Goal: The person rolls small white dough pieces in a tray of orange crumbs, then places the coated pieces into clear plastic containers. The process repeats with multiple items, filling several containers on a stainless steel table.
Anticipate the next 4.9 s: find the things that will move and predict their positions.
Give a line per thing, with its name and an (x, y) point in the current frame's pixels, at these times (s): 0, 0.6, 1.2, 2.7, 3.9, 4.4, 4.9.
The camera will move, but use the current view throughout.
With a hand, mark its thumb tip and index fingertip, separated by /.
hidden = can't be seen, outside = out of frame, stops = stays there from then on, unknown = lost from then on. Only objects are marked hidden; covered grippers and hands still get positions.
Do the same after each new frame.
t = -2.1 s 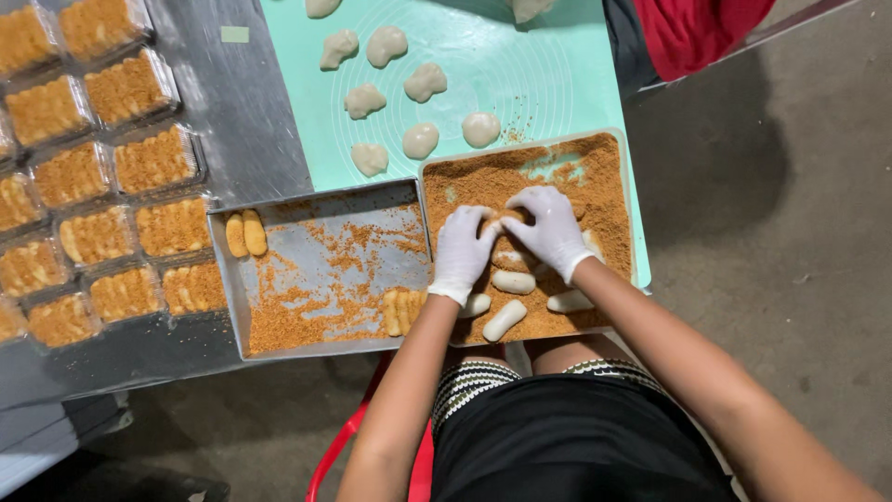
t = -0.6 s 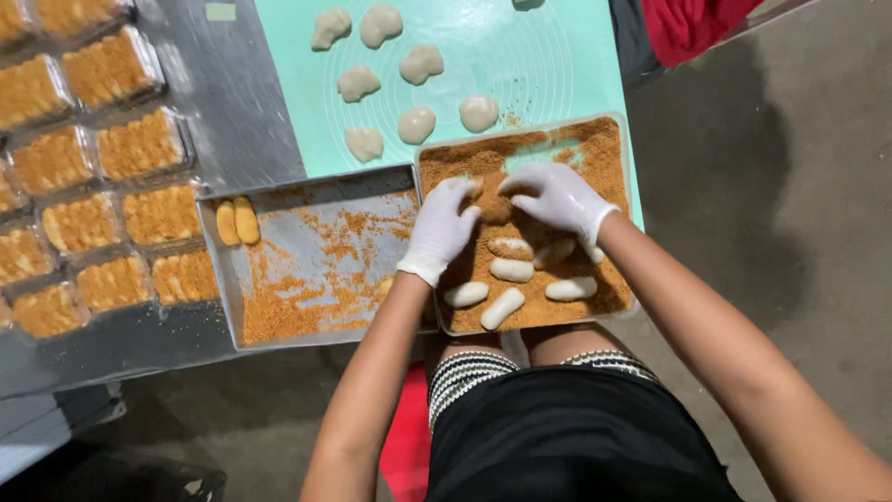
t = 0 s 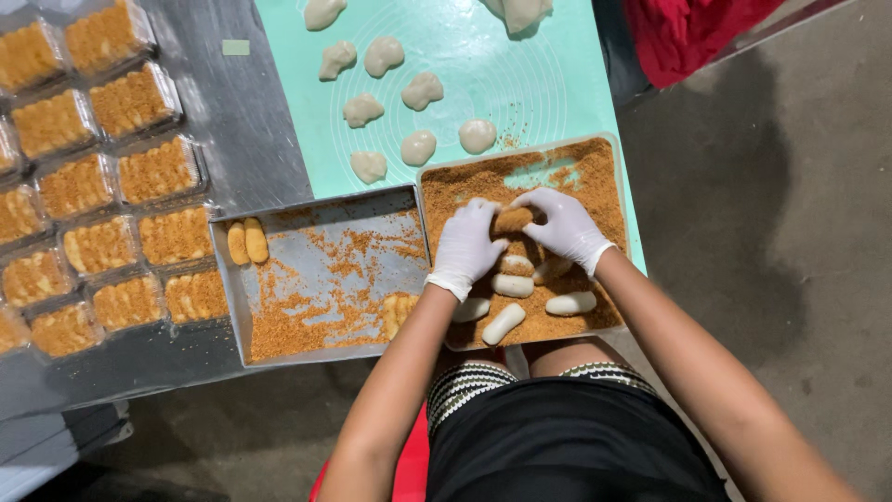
crumb-coated dough roll: (511, 220) (409, 242) (283, 209) (273, 230) stops
crumb-coated dough roll: hidden (566, 193) (566, 193) (566, 193) (527, 201) (523, 201) (515, 201)
left hand: (507, 243)/(499, 211) (408, 258)/(397, 243) (291, 237)/(275, 229) (278, 248)/(280, 236) (520, 211)/(518, 186) (521, 209)/(516, 188) (490, 192)/(497, 181)
right hand: (526, 227)/(515, 207) (423, 243)/(415, 226) (291, 206)/(296, 186) (366, 222)/(357, 209) (544, 215)/(540, 188) (537, 208)/(532, 189) (597, 177)/(596, 154)

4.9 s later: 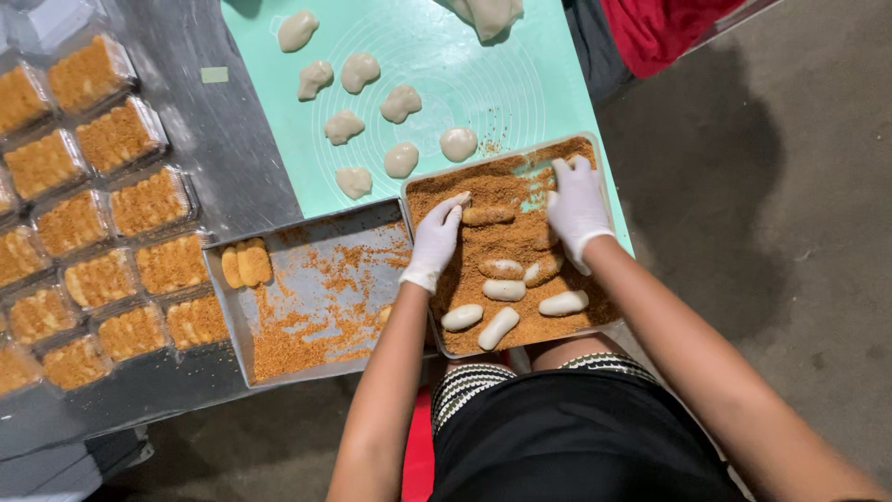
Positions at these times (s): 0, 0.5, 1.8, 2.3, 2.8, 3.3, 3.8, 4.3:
crumb-coated dough roll: (486, 215) (479, 210) (494, 210) (493, 207) (495, 224) (493, 227) (488, 232) (426, 240)
left hand: (460, 209)/(467, 197) (464, 213)/(473, 200) (476, 223)/(463, 194) (477, 209)/(476, 200) (489, 242)/(469, 201) (485, 239)/(479, 216) (489, 250)/(480, 225) (407, 249)/(408, 236)
right hand: (559, 188)/(556, 166) (508, 215)/(492, 211) (522, 204)/(510, 187) (511, 206)/(496, 191) (511, 238)/(503, 201) (506, 237)/(495, 215) (499, 232)/(488, 217) (437, 236)/(428, 228)

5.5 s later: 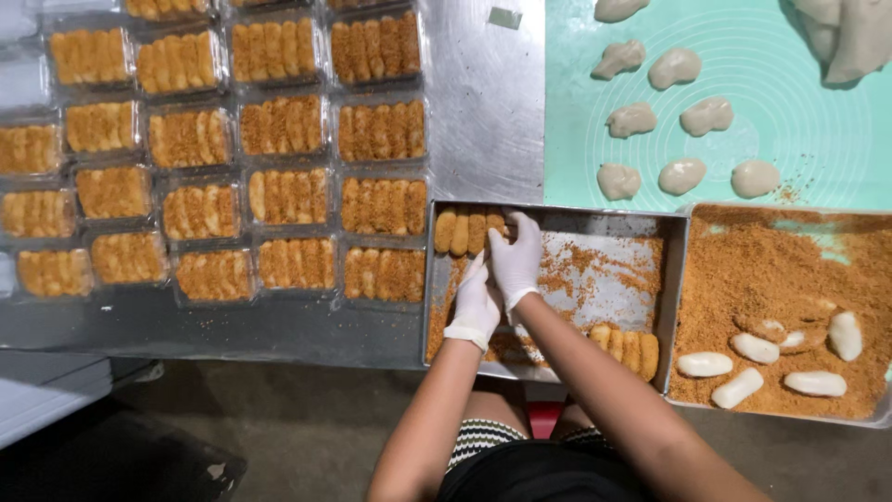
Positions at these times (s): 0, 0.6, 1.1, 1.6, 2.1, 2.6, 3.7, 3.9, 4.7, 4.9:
crumb-coated dough roll: (813, 308) (813, 308) (767, 297) (783, 280) (762, 282) (749, 287) (757, 292) (764, 295) (754, 301) (772, 287)
left hand: (490, 258)/(495, 241) (495, 280)/(496, 259) (757, 312)/(756, 284) (817, 307)/(804, 279) (798, 306)/(789, 281) (776, 313)/(784, 283) (791, 325)/(795, 288) (792, 324)/(798, 292) (784, 325)/(781, 290) (786, 310)/(774, 285)
right hand: (493, 229)/(508, 214) (697, 282)/(691, 265) (788, 323)/(788, 293) (832, 296)/(810, 275) (815, 310)/(806, 280) (847, 287)/(835, 262) (809, 312)/(789, 287) (859, 315)/(849, 282) (807, 324)/(797, 293) (837, 322)/(826, 289)

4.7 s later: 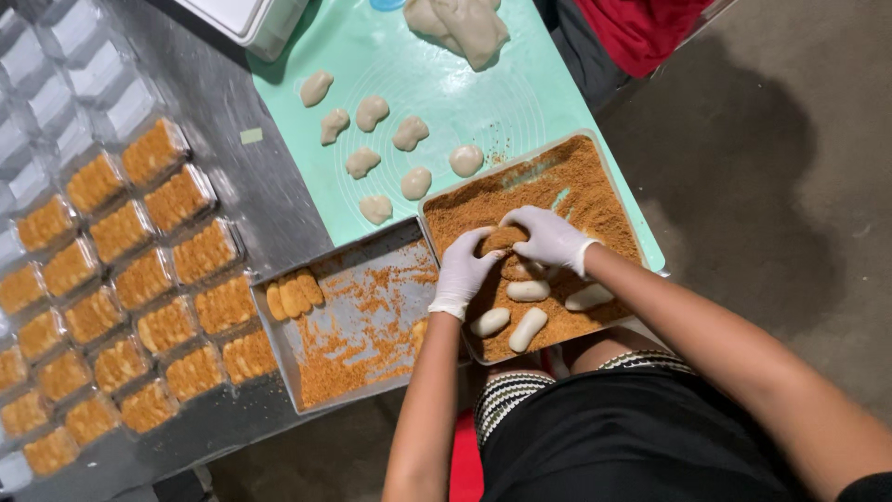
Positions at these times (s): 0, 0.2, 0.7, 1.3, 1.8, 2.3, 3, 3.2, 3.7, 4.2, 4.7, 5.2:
crumb-coated dough roll: (505, 240) (503, 224) (498, 227) (499, 228) (489, 230) (484, 235) (326, 274) (300, 278) (294, 258) (299, 262) (309, 265) (289, 278)
crumb-dusted dough roll: (523, 271) (523, 271) (523, 271) (523, 271) (523, 271) (523, 271) (523, 271) (523, 271) (523, 271) (523, 271) (523, 271) (509, 238)
left hand: (501, 251)/(489, 227) (489, 240)/(479, 225) (504, 239)/(492, 212) (505, 237)/(495, 218) (499, 240)/(491, 220) (494, 240)/(487, 220) (347, 276)/(338, 267) (325, 281)/(312, 277) (327, 290)/(319, 276) (344, 297)/(347, 283) (345, 295)/(345, 283) (414, 294)/(418, 278)
right hand: (519, 242)/(505, 222) (526, 231)/(514, 210) (513, 236)/(507, 217) (515, 238)/(506, 218) (509, 236)/(495, 219) (504, 238)/(496, 219) (360, 265)/(351, 250) (328, 272)/(320, 255) (330, 270)/(336, 243) (330, 261)/(339, 244) (341, 254)/(339, 244) (484, 244)/(476, 230)

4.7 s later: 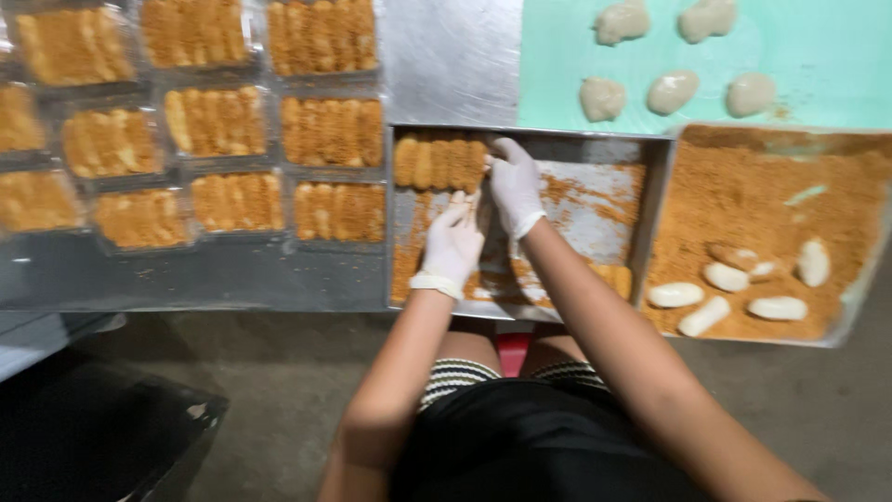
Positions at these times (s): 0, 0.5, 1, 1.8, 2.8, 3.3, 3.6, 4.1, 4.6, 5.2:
crumb-coated dough roll: (477, 163) (509, 198) stops
crumb-dusted dough roll: (733, 255) (729, 237) (722, 241) (760, 235) (768, 246) (773, 253) (807, 249) outside (705, 267) (634, 197)
left hand: (461, 207)/(462, 191) (645, 270)/(649, 250) (720, 260)/(738, 227) (742, 257)/(716, 223) (720, 251)/(726, 219) (709, 241)/(705, 209) (715, 183)/(729, 157) (752, 198)/(753, 184) (589, 203)/(621, 189) (566, 163)/(552, 152)
right hand: (489, 157)/(486, 142) (741, 243)/(732, 221) (730, 257)/(735, 220) (771, 251)/(757, 229) (744, 247)/(737, 217) (734, 256)/(744, 216) (746, 238)/(748, 196) (824, 226)/(800, 186) (886, 223)/(809, 215) (853, 239)/(788, 233)

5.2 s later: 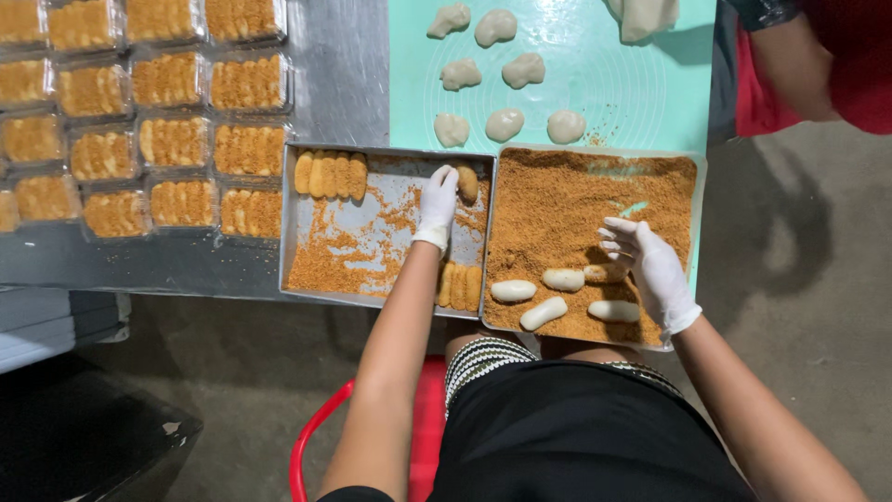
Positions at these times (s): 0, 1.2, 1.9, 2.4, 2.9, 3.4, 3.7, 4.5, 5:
crumb-dusted dough roll: (467, 183) (497, 190) stops
white dough roll: (563, 279) (608, 189) (624, 212) (606, 202) (589, 193) (588, 213) (588, 226) (519, 217) (457, 187)
left hand: (455, 173)/(453, 168) (544, 203)/(532, 189) (601, 240)/(599, 241) (542, 188)/(525, 180) (571, 171)/(593, 170) (584, 191)/(608, 201) (553, 197)/(580, 203) (500, 183)/(508, 185) (447, 180)/(439, 171)
right hand: (643, 223)/(606, 223) (591, 201)/(603, 170) (624, 194)/(616, 195) (589, 192)/(583, 179) (600, 190)/(579, 179) (612, 200)/(585, 191) (626, 203)/(583, 201) (634, 212)/(596, 206) (637, 235)/(614, 229)

